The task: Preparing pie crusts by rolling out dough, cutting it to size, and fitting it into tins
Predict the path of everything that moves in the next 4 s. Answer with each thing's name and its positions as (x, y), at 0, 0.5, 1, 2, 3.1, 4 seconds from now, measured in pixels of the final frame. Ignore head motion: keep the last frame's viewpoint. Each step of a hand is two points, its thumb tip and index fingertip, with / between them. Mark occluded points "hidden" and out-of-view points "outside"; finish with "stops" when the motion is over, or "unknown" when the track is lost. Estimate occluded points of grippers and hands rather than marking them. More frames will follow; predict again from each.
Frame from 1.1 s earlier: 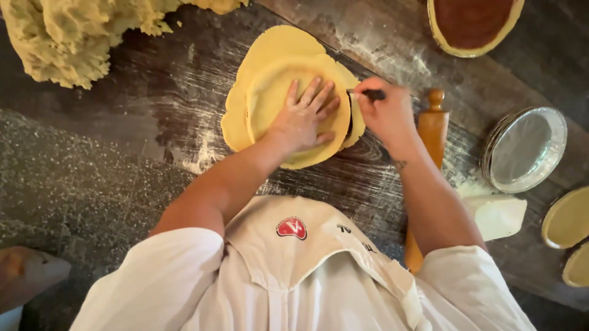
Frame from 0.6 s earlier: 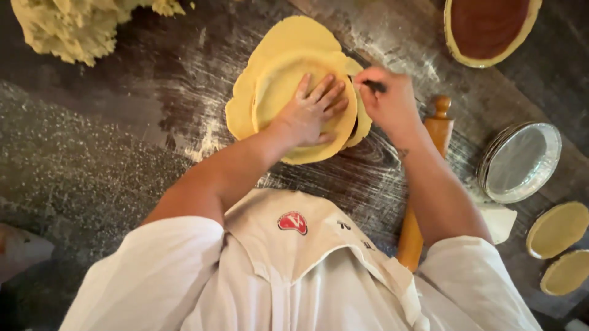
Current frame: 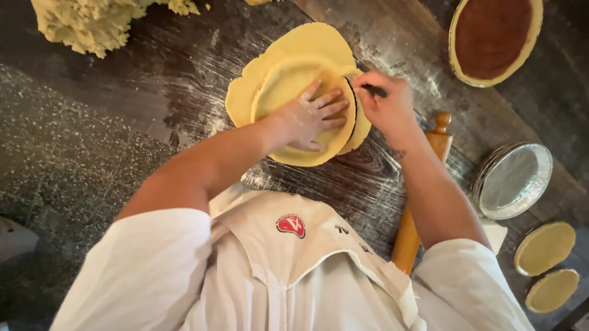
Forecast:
black-handled knife: (370, 88) (354, 83) (336, 76) (328, 38) stops
pie tin lined with dough: (304, 111) (296, 116) (280, 114) (273, 123) (267, 136) (273, 143)
rolled dough sheet trimmings: (308, 39) (312, 45) (328, 48) (340, 60) stops
left hand: (322, 152)/(345, 121) (316, 144)/(331, 101) (302, 137)/(316, 96) (251, 145)/(224, 111) (237, 124)/(230, 90) (239, 135)/(235, 100)
right hand: (360, 89)/(353, 86) (339, 82)/(336, 81) (322, 77)/(317, 77) (314, 97)/(318, 86) (237, 117)/(229, 82) (246, 137)/(248, 94)

